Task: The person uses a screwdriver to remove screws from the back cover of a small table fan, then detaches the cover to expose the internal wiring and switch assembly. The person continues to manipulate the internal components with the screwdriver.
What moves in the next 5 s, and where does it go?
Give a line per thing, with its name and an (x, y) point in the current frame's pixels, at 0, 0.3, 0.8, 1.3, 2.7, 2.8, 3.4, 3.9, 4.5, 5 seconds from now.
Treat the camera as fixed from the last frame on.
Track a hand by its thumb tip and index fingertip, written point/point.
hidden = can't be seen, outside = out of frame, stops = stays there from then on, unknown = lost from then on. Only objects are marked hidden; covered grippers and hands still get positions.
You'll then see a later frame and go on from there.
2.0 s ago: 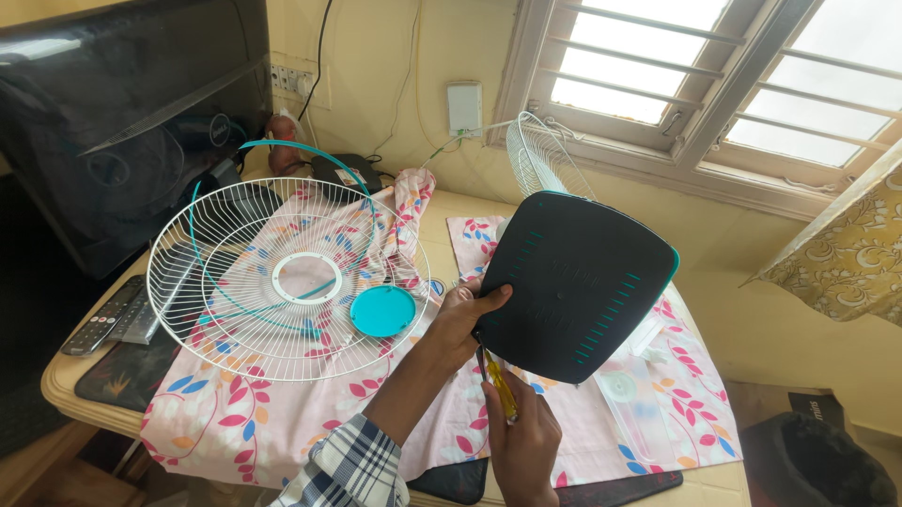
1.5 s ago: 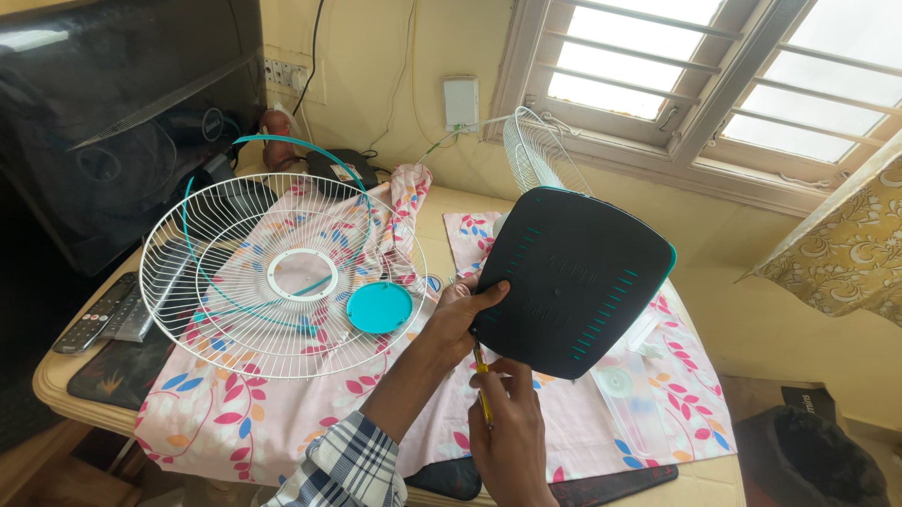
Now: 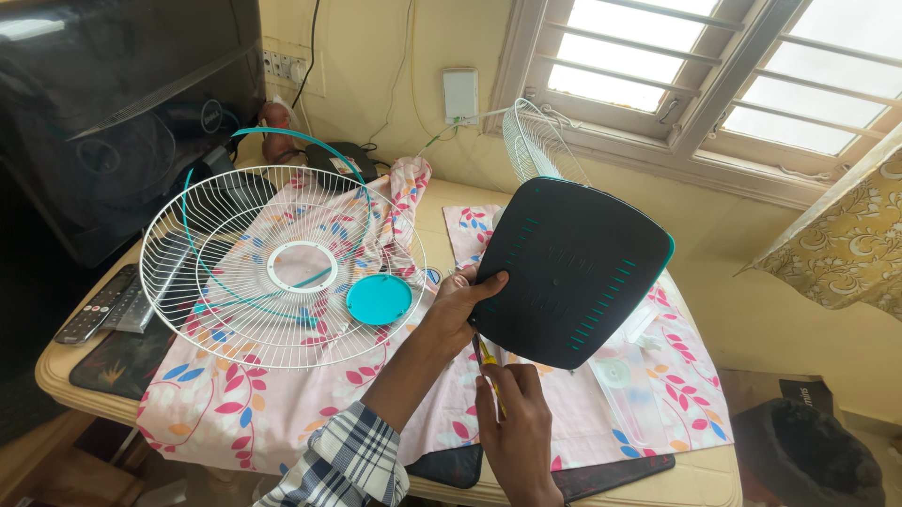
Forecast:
right hand: (481, 383)/(485, 369) (487, 382)/(497, 367) (490, 382)/(498, 364) (485, 382)/(491, 361) (487, 384)/(501, 366) (489, 385)/(500, 369) (498, 393)/(504, 363) (493, 384)/(498, 354) (488, 369)/(506, 354) (480, 392)/(477, 386)

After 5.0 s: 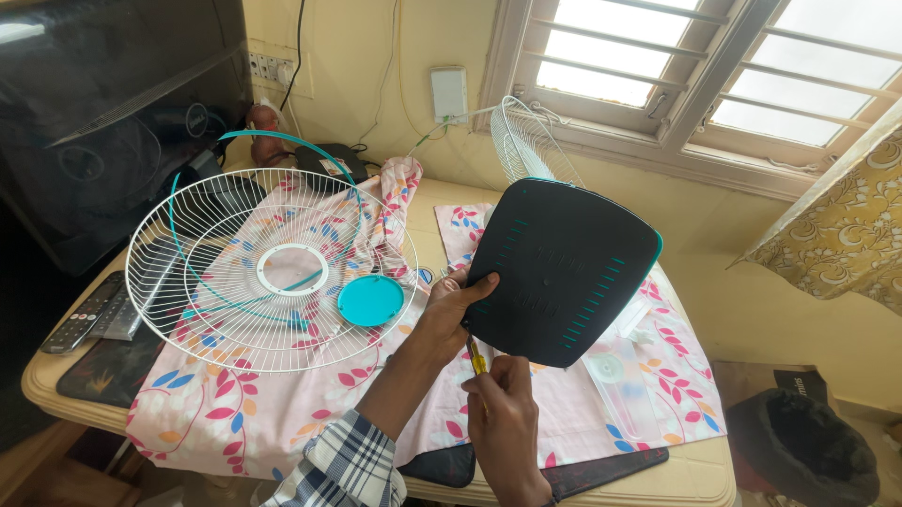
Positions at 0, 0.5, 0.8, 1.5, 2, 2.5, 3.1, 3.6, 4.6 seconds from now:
table fan with black and teal base: (560, 268) (558, 268) (550, 263) (543, 263) (546, 262) (542, 264) (534, 257) (531, 258) (525, 262)
yellow-handled screwdriver: (478, 362) (512, 376) (607, 396) (536, 371) hidden hidden hidden (543, 380) (543, 380)
left hand: (493, 277)/(498, 269) (491, 277)/(497, 270) (482, 273)/(488, 264) (478, 277)/(481, 265) (479, 276)/(481, 265) (477, 280)/(480, 267) (452, 334)/(436, 312) (449, 324)/(444, 311) (445, 302)/(432, 322)
right hand: (473, 392)/(470, 386) (514, 391)/(519, 368) (604, 401)/(609, 393) (531, 375)/(545, 365) (525, 336)/(578, 317) (521, 331)/(563, 322) (514, 325)/(567, 316) (512, 324)/(558, 318) (507, 326)/(556, 317)

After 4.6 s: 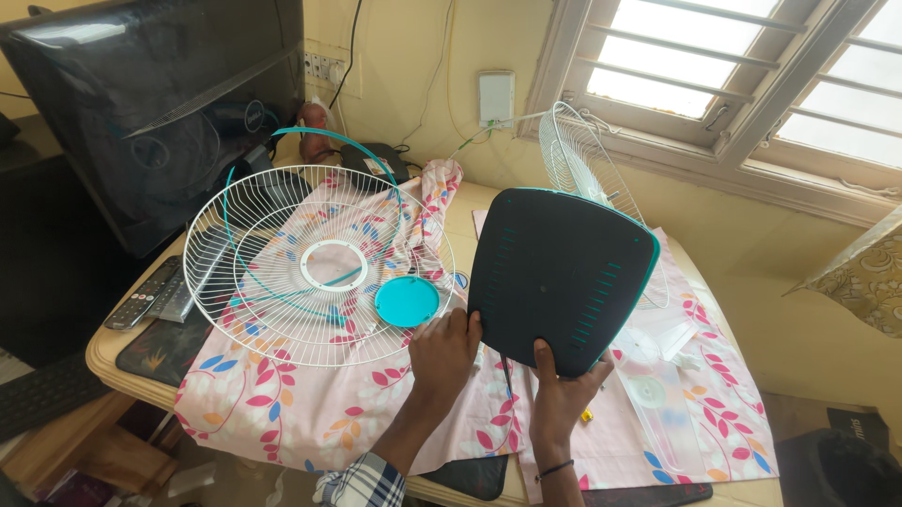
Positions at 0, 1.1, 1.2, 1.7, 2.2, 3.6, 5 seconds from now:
table fan with black and teal base: (561, 276) (578, 273) (579, 273) (583, 271) (587, 269) stops
yellow-handled screwdriver: (586, 415) (586, 415) (586, 415) (598, 401) (567, 416) (487, 377) (503, 387)
left hand: (476, 311)/(462, 330) (493, 291)/(521, 291) (493, 290)/(522, 290) (496, 289)/(526, 288) stops
right hand: (538, 341)/(590, 335) (589, 364)/(613, 345) (607, 372)/(608, 361) (588, 397)/(599, 391) (553, 422)/(569, 404) (480, 404)/(474, 372) (493, 381)/(508, 381)

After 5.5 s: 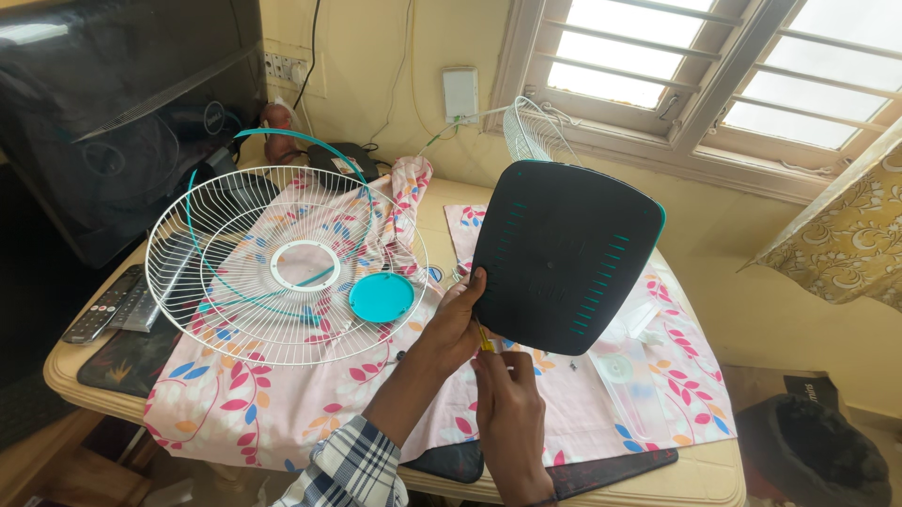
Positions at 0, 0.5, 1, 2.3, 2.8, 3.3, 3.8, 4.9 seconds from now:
yellow-handled screwdriver: (486, 344) (503, 366) (505, 360) (496, 363) (483, 354) (501, 373) (498, 367) (498, 365)
right hand: (479, 368)/(481, 355) (500, 376)/(512, 360) (501, 367)/(511, 352) (487, 365)/(501, 352) (479, 378)/(477, 359) (492, 378)/(502, 354) (490, 369)/(502, 356) (488, 362)/(502, 353)

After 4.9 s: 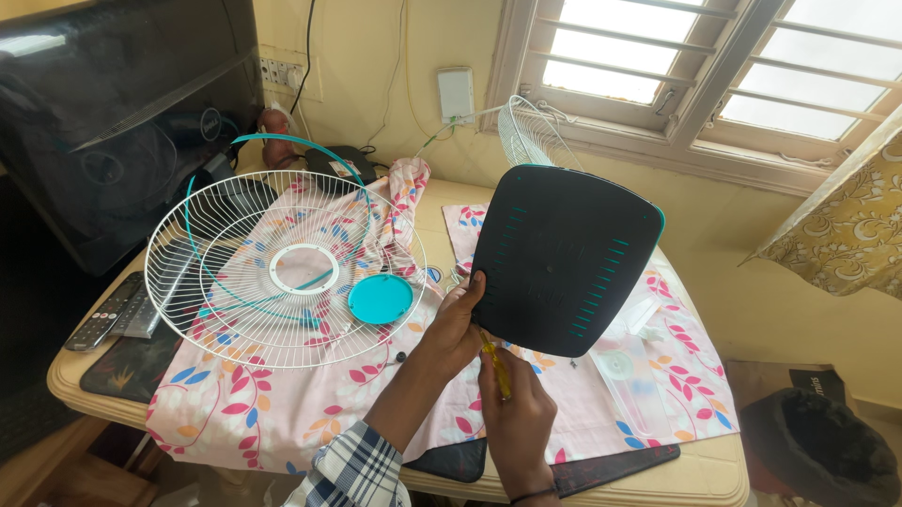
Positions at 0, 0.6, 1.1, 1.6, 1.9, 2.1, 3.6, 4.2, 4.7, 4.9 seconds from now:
table fan with black and teal base: (564, 255) (563, 255) (564, 255) (566, 253) (564, 254) (564, 254) (561, 258) (552, 258) (541, 254) (540, 250)
yellow-handled screwdriver: (495, 363) (484, 354) (486, 364) (485, 350) (496, 367) (506, 365) (517, 382) (553, 377) (558, 386) (560, 391)
left hand: (477, 271)/(500, 270) (476, 272)/(502, 273) (475, 273)/(498, 270) (477, 272)/(501, 271) (476, 273)/(499, 268) (476, 272)/(501, 267) (473, 275)/(499, 273) (465, 279)/(487, 270) (454, 273)/(480, 266) (451, 270)/(477, 265)
right hand: (484, 361)/(499, 351) (484, 384)/(477, 370) (467, 373)/(496, 353) (487, 372)/(482, 360) (488, 376)/(489, 358) (501, 370)/(511, 354) (531, 411)/(531, 394) (559, 388)/(565, 376) (561, 343)/(583, 317) (516, 331)/(568, 307)

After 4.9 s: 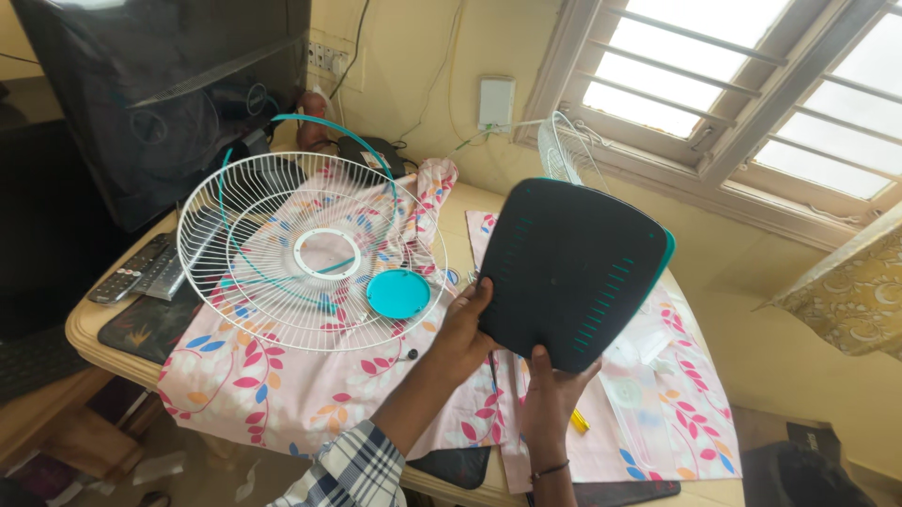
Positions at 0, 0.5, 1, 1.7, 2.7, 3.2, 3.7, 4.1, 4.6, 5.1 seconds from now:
table fan with black and teal base: (572, 270) (575, 273) (569, 275) (561, 277) (576, 297) (568, 304) (567, 300) (567, 292) stops
small black rubber foot with screw: hidden hidden (475, 324) (469, 328) (458, 330) (465, 341) (466, 340) (462, 340) (459, 330) (458, 327)
left hand: (483, 279)/(507, 276) (475, 289)/(471, 277) (479, 333)/(474, 313) (471, 325)/(459, 331) (450, 321)/(463, 327) (459, 330)/(471, 339) (458, 334)/(468, 338) (451, 337)/(459, 338) (448, 329)/(452, 327) (447, 327)/(452, 325)
right hand: (538, 348)/(592, 330) (534, 339)/(579, 334) (530, 342)/(574, 337) (529, 346)/(575, 341) (548, 379)/(583, 372) (536, 394)/(598, 383) (533, 390)/(604, 377) (538, 391)/(563, 380) (463, 351)/(463, 332) (461, 357)/(461, 329)

